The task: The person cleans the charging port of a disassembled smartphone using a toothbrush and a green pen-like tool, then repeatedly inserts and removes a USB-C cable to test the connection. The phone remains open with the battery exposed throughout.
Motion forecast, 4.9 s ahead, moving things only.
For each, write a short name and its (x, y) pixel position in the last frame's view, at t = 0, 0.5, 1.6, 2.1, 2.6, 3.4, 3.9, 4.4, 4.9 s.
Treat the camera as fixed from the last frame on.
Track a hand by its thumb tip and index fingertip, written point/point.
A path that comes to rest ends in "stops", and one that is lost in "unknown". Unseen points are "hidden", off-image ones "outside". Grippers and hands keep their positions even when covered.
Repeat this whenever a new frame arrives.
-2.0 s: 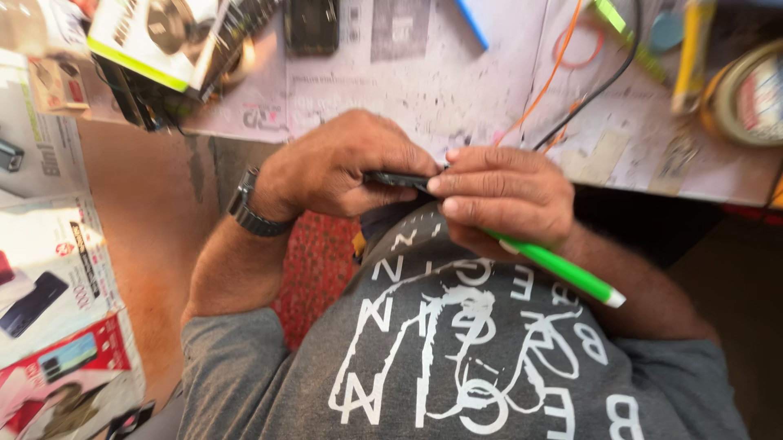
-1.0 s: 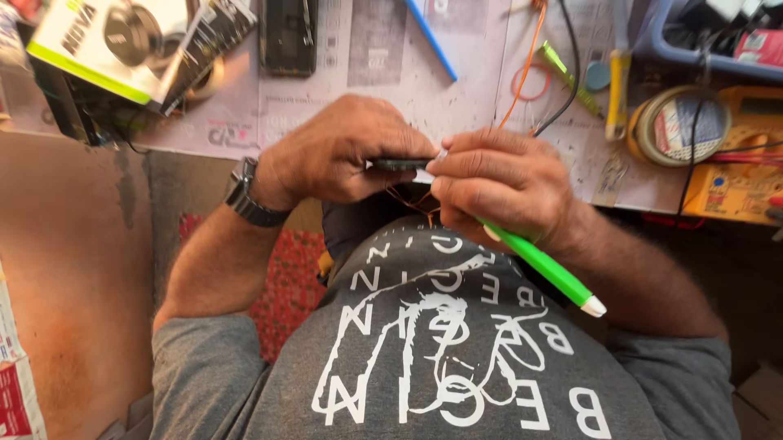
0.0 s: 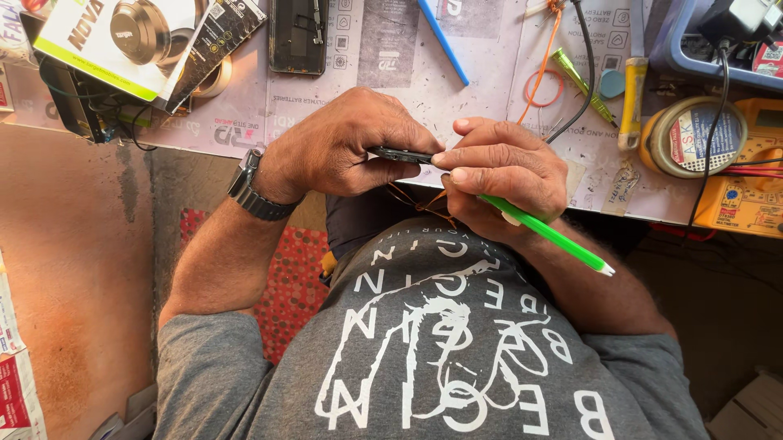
green pen-like tool with white end: (529, 221) (523, 217) (528, 234) (529, 234) (521, 210) (522, 213) (519, 218) (526, 232) (547, 205)
left hand: (412, 176)/(435, 157) (414, 171)/(434, 152) (421, 170)/(444, 152) (418, 168)/(446, 148) (418, 162)/(436, 143) (422, 163)/(438, 143) (422, 162)/(439, 143) (425, 171)/(447, 151) (426, 179)/(448, 160)
right hand: (439, 178)/(456, 174) (435, 165)/(455, 168) (436, 177)/(455, 171) (443, 179)/(455, 172) (436, 151)/(455, 155) (436, 154)/(456, 156) (434, 157)/(454, 157) (437, 176)/(451, 173) (453, 170)/(464, 169)

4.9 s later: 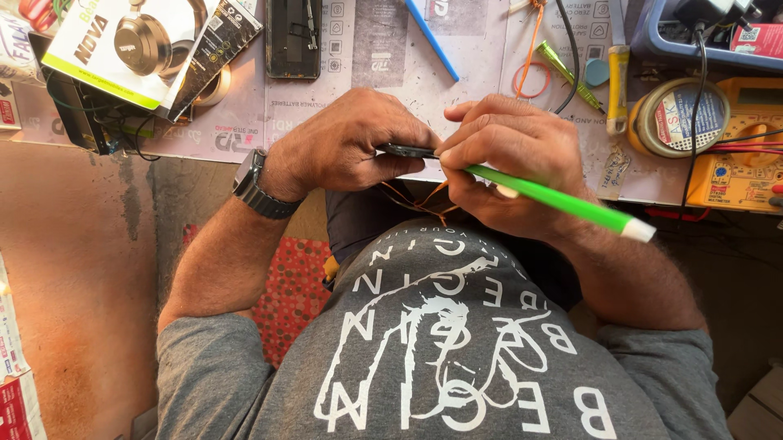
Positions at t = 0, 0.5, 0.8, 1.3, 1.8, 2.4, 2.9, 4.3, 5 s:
opened smartphone with exposed battery: (409, 152) (402, 159) (395, 161) (385, 165) (451, 203) (377, 159) (381, 149) (325, 29) (318, 54)
green pen-like tool with white end: (538, 192) (563, 143) (523, 76) (513, 39) stops
left hand: (420, 172)/(441, 152) (405, 176)/(427, 149) (402, 179)/(425, 150) (396, 183)/(412, 152) (395, 262)/(434, 232) (394, 176)/(409, 137) (396, 163)/(406, 134) (323, 18)/(327, 2) (320, 59)/(329, 1)
right hand: (446, 160)/(456, 157) (520, 97)/(528, 95) (534, 31)/(525, 25) (423, 188)/(434, 147) (458, 282)/(461, 247) (409, 172)/(415, 139) (405, 156)/(407, 127) (526, 151)/(540, 146) outside

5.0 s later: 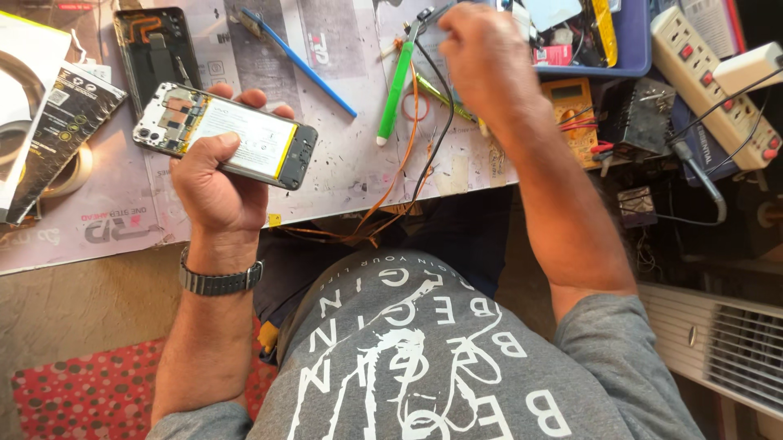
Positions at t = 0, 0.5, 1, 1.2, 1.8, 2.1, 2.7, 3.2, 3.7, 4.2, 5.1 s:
opened smartphone with exposed battery: (225, 134) (236, 128) (254, 126) (272, 124) (280, 138) (278, 139) (280, 142) (287, 140) (274, 137) (276, 136) (281, 136)
black USB cable with tethered adapter: (448, 116) (457, 121) (405, 152) (395, 158) (373, 169) (378, 170) (363, 166) (356, 164) (357, 163) (357, 171) (358, 174)
left hand: (230, 140)/(225, 85) (240, 135)/(237, 80) (256, 135)/(256, 62) (258, 127)/(270, 66) (257, 126)/(290, 95) (257, 129)/(287, 98) (258, 133)/(284, 99) (267, 130)/(287, 93) (265, 134)/(260, 79) (273, 143)/(260, 82) (280, 146)/(268, 84)
right hand: (434, 30)/(433, 10) outside (401, 157)/(395, 131) (399, 165)/(398, 147) (379, 170)/(390, 151) (382, 163)/(393, 145) (377, 168)/(389, 158) (376, 170)/(384, 156) (378, 169)/(385, 156) (378, 173)/(381, 165) (376, 176)/(380, 169)

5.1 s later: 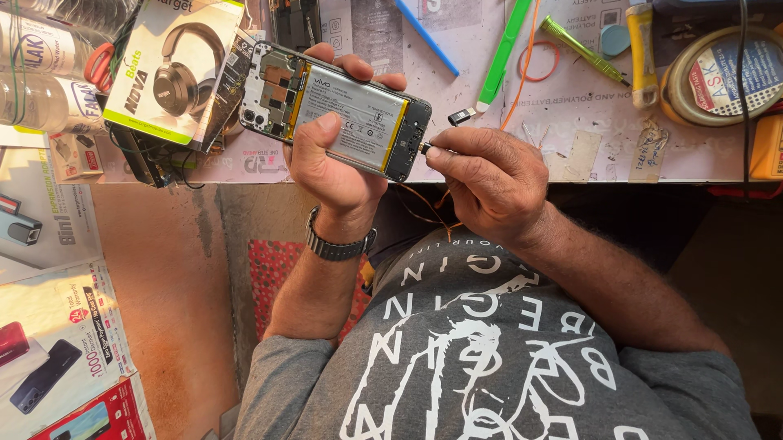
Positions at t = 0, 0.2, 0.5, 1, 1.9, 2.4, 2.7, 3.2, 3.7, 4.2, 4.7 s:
opened smartphone with exposed battery: (335, 111) (336, 111) (331, 106) (319, 103) (334, 104) (333, 103) (336, 101) (345, 101) (349, 101) stops
black USB cable with tethered adapter: (432, 149) (432, 149) (429, 145) (430, 146) (441, 154) (436, 159) (434, 159) (436, 161) (439, 162) (445, 160) (458, 170)
left hand: (328, 123)/(329, 55) (329, 121)/(330, 53) (326, 118)/(326, 47) (314, 118)/(313, 42) (322, 116)/(329, 46) (320, 117)/(331, 40) (325, 117)/(332, 29) (338, 120)/(348, 42) (342, 119)/(355, 39) (351, 120)/(364, 32) (348, 126)/(356, 31)
right hand: (437, 158)/(432, 153) (438, 156)/(432, 153) (429, 153)/(432, 150) (420, 152)/(429, 131) (416, 164)/(432, 136) (425, 175)/(437, 156) (442, 167)/(438, 177) (442, 168)/(440, 177) (443, 170)/(441, 179) (449, 170)/(448, 179) (437, 179)/(452, 155)

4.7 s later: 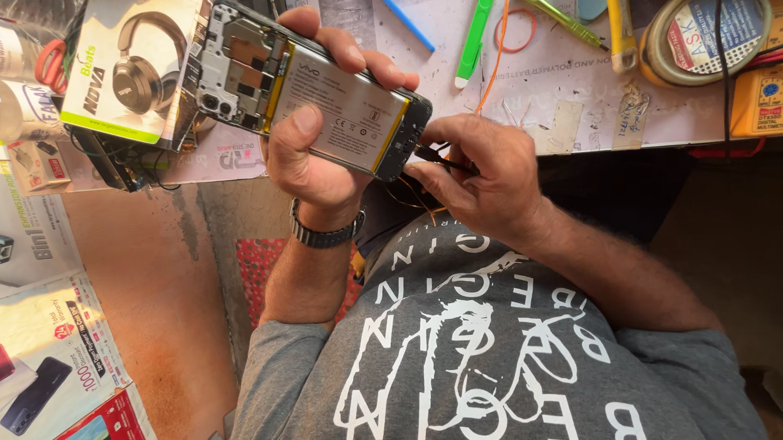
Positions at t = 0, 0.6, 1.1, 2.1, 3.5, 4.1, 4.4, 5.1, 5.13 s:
opened smartphone with exposed battery: (314, 92) (337, 89) (321, 89) (344, 98) (329, 96) (323, 91) stops
black USB cable with tethered adapter: (434, 156) (446, 156) (425, 156) (438, 168) (411, 140) (413, 136) (412, 133) (409, 138) (409, 139)
left hand: (312, 119)/(310, 14) (328, 105)/(340, 23) (309, 107)/(312, 16) (310, 80)/(346, 37) (300, 87)/(324, 28) (303, 90)/(321, 30) (303, 90)/(317, 29) (305, 88)/(321, 23) (305, 88)/(320, 23)
right hand: (413, 167)/(427, 141) (421, 151)/(434, 140) (419, 169)/(419, 152) (412, 177)/(414, 156) (409, 155)/(420, 141) (411, 145)/(422, 137) (409, 145)/(423, 135) (405, 148)/(417, 142) (406, 148)/(416, 142)

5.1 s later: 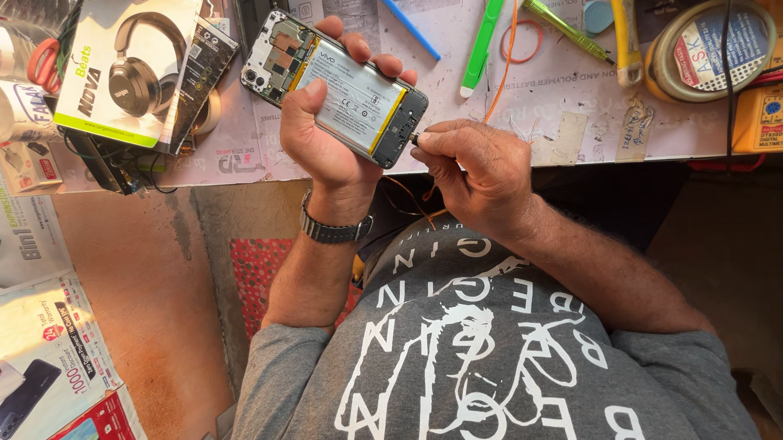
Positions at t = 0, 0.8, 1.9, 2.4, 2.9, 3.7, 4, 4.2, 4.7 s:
opened smartphone with exposed battery: (334, 89) (334, 87) (337, 91) (324, 97) (314, 118) (326, 96) (339, 60) (345, 41) (355, 32)
black USB cable with tethered adapter: (418, 141) (422, 141) (422, 146) (419, 151) (419, 169) (415, 103) (458, 178) (441, 184) (446, 167)
left hand: (316, 87)/(333, 23) (320, 90)/(340, 28) (324, 99)/(343, 31) (313, 114)/(326, 38) (305, 138)/(313, 57) (297, 110)/(324, 36) (329, 97)/(320, 13) (383, 76)/(323, 16) (383, 67)/(330, 20)
right hand: (415, 150)/(426, 144) (417, 150)/(428, 145) (417, 158)/(430, 152) (414, 163)/(427, 155) (397, 186)/(433, 131) (396, 173)/(371, 107) (396, 159)/(369, 75) (406, 128)/(351, 86) (424, 49)/(357, 74)

